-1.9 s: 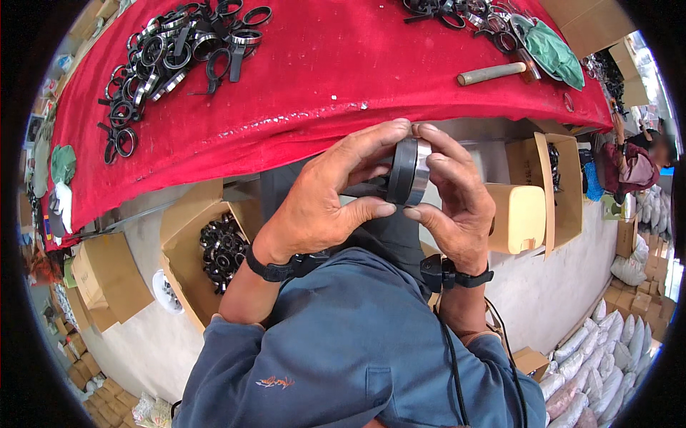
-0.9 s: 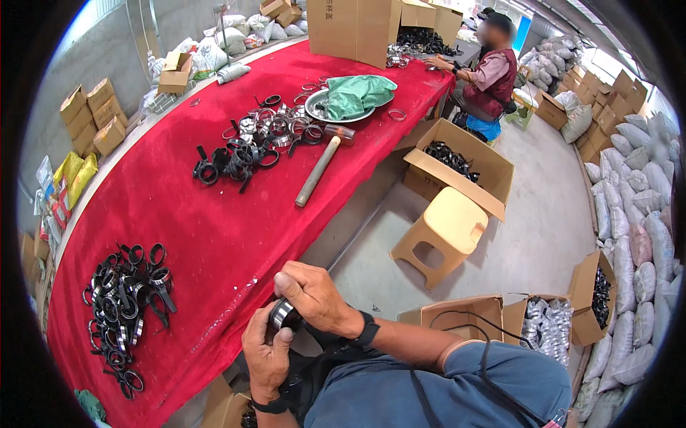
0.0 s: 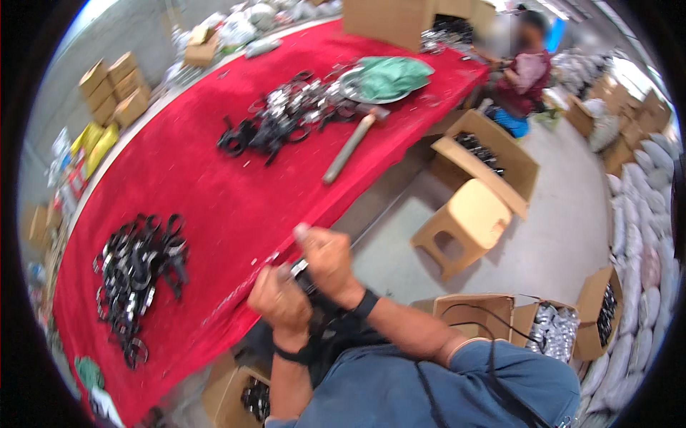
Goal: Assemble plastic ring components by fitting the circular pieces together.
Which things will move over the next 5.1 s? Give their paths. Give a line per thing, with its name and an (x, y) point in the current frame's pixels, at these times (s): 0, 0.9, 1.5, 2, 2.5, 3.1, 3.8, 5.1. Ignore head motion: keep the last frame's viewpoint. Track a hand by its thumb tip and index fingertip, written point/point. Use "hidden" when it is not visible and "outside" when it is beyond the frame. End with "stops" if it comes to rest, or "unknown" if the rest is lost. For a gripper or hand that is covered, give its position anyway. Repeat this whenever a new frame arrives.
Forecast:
black plastic ring with strap: (301, 276) (102, 259) hidden hidden hidden hidden hidden hidden
silver metal ring: (302, 272) (102, 257) hidden hidden hidden hidden hidden hidden
black plastic ring with strap: hidden hidden (267, 143) (262, 160) (246, 203) (264, 197) stops
silver metal ring: hidden hidden (306, 105) (288, 175) (266, 215) (272, 213) (252, 233) (301, 256)
silver metal ring: hidden hidden hidden (285, 172) (264, 208) (262, 226) (293, 164) (293, 164)
left hand: (281, 264)/(289, 277) (103, 257)/(96, 259) (261, 167)/(250, 160) (261, 180)/(256, 179) (268, 227)/(244, 191) (254, 216)/(256, 205) (243, 225)/(249, 213) (283, 261)/(291, 264)
right hand: (298, 227)/(310, 254) (338, 125)/(339, 120) (310, 106)/(313, 105) (298, 177)/(301, 175) (270, 211)/(271, 217) (271, 198)/(273, 209) (259, 242)/(250, 207) (317, 241)/(294, 230)

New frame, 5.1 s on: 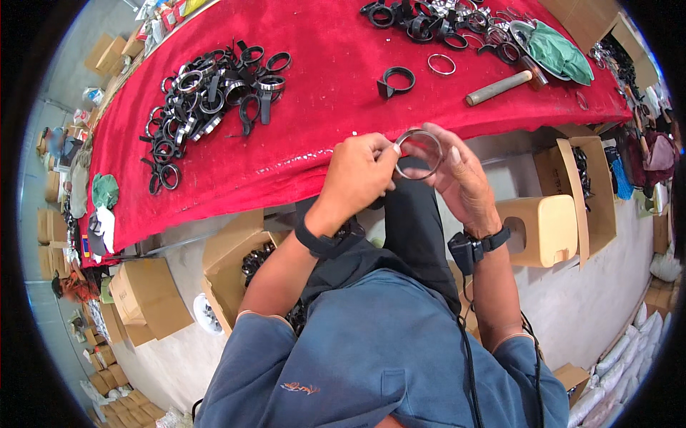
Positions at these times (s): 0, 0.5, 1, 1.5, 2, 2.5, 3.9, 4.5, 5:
black plastic ring with strap: (398, 80) (398, 80) (392, 83) (441, 127) (427, 153) (419, 159) (425, 193) (423, 191) (426, 185)
silver metal ring: (417, 154) (444, 181) (480, 195) (517, 174) (502, 181) (499, 178) (447, 195) (434, 194) (428, 187)
left hand: (394, 148)/(397, 156) (428, 160)/(427, 152) (390, 97)/(396, 67) (448, 145)/(439, 95) (415, 155)/(421, 116) (416, 167)/(413, 122) (422, 233)/(417, 157) (415, 230)/(418, 156) (422, 209)/(422, 171)
right hand: (452, 149)/(424, 124) (471, 169)/(440, 152) (502, 200)/(484, 172) (551, 183)/(516, 138) (545, 181)/(506, 144) (529, 172)/(482, 149) (442, 233)/(458, 174) (426, 226)/(443, 170) (443, 195)/(454, 161)

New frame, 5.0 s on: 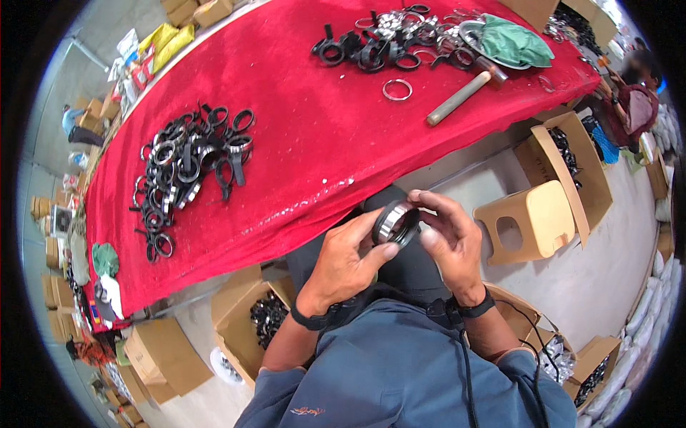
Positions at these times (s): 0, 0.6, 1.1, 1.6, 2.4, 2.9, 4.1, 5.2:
black plastic ring with strap: (396, 224) (400, 227) (407, 232) (408, 214) (289, 170) (307, 132) (179, 126) hidden
silver metal ring: (399, 225) (402, 228) (408, 231) (413, 214) (293, 166) (309, 132) (180, 123) hidden
left hand: (397, 246)/(392, 208) (399, 219)/(386, 215) (394, 215)/(388, 226) (396, 198)/(397, 194) (287, 189)/(275, 169) (275, 140)/(298, 142) (180, 127)/(172, 112) (359, 23)/(367, 26)
right hand: (413, 231)/(419, 194) (425, 182)/(416, 209) (427, 176)/(415, 208) (439, 163)/(423, 195) (429, 186)/(411, 205) (396, 164)/(380, 163) (413, 209)/(414, 199) (403, 208)/(407, 207)

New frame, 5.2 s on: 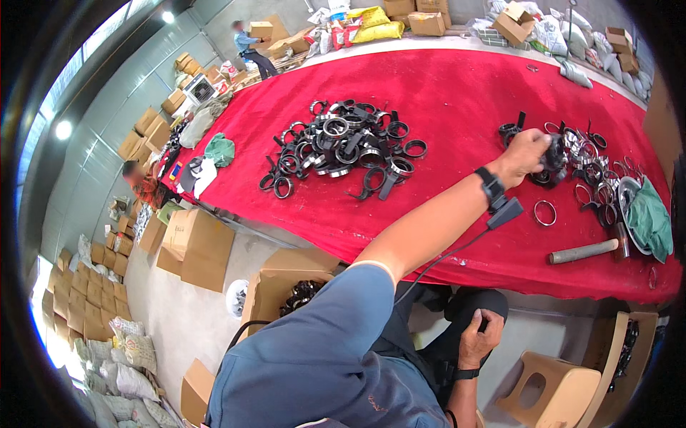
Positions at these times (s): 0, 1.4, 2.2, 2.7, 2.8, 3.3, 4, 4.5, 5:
silver metal ring: (544, 213) (525, 211) (434, 267) (425, 280) (428, 280) (412, 280) (419, 277) (421, 297) (423, 289)
black plastic ring with strap: (551, 150) (383, 253) (376, 254) (391, 256) (394, 256) (402, 273) (415, 275) (427, 294) (438, 282)
left hand: (549, 137)/(553, 142) (364, 239)/(388, 235) (354, 264)/(385, 220) (375, 271)/(395, 220) (380, 276)/(396, 221) (397, 306)/(408, 239) (403, 300)/(423, 248) (414, 310)/(431, 288) (427, 267)/(412, 275)
right hand: (480, 312)/(483, 314) (538, 214)/(531, 188) (464, 281)/(455, 219) (433, 308)/(445, 237) (432, 307)/(444, 243) (402, 307)/(429, 250) (414, 294)/(440, 256) (463, 265)/(450, 283) (466, 252)/(450, 279)

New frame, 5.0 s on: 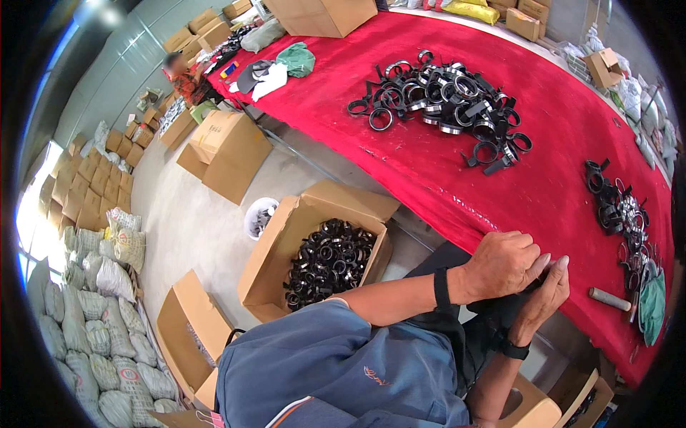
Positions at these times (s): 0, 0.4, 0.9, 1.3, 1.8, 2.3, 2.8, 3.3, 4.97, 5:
silver metal ring: (533, 278) (532, 273) (531, 266) (521, 237) (473, 72) hidden hidden hidden hidden hidden
black plastic ring with strap: (541, 275) (550, 284) (526, 271) (518, 239) (470, 74) hidden hidden hidden hidden hidden
silver metal ring: hidden hidden hidden hidden hidden hidden (621, 218) (608, 215) (551, 310) (557, 314)
bunch of silver metal rings: hidden hidden hidden hidden (627, 208) (627, 208) (624, 222) (606, 227) (611, 244) (611, 244)
left hand: (545, 259)/(528, 261) (552, 271)/(534, 276) (545, 236)/(530, 255) (516, 230)/(517, 214) (482, 70)/(472, 61) (626, 208)/(632, 199) (618, 220)/(618, 213) (598, 212)/(602, 215) (562, 298)/(553, 292) (564, 295)/(557, 287)
right hand: (568, 258)/(542, 275) (575, 262)/(552, 279) (568, 248)/(541, 270) (563, 269)/(532, 265) (539, 315)/(519, 316) (528, 322)/(515, 328) (534, 330)/(523, 339) (533, 323)/(523, 334) (544, 318)/(570, 303) (547, 320)/(570, 306)

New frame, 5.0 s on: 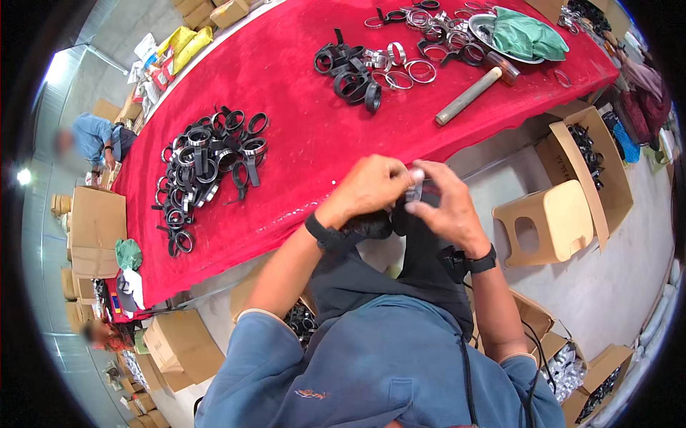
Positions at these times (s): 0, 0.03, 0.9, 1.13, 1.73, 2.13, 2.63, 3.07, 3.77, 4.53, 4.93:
silver metal ring: (415, 186) (423, 182) (511, 225) (503, 221) (477, 189) (471, 196) (475, 190) (491, 222) (458, 214) (442, 219) (434, 192)
black plastic ring with strap: hidden hidden (356, 70) (331, 53) (332, 56) (309, 68) (404, 151) (414, 199) (422, 212) (429, 221) (425, 187)
left hand: (409, 167)/(400, 171) (408, 162)/(399, 162) (361, 80)/(355, 56) (314, 49)/(321, 44) (306, 45)/(326, 35) (292, 52)/(301, 50) (392, 160)/(404, 113) (417, 245)/(415, 149) (420, 261)/(421, 166) (421, 253)/(430, 183) (428, 219)/(417, 176)
right hand: (413, 203)/(421, 160) (418, 200)/(428, 159) (534, 257)/(536, 177) (526, 257)/(532, 180) (515, 204)/(484, 149) (506, 207)/(478, 159) (505, 214)/(486, 144) (505, 269)/(519, 182) (455, 260)/(472, 193) (436, 256)/(444, 207) (429, 222)/(445, 180)

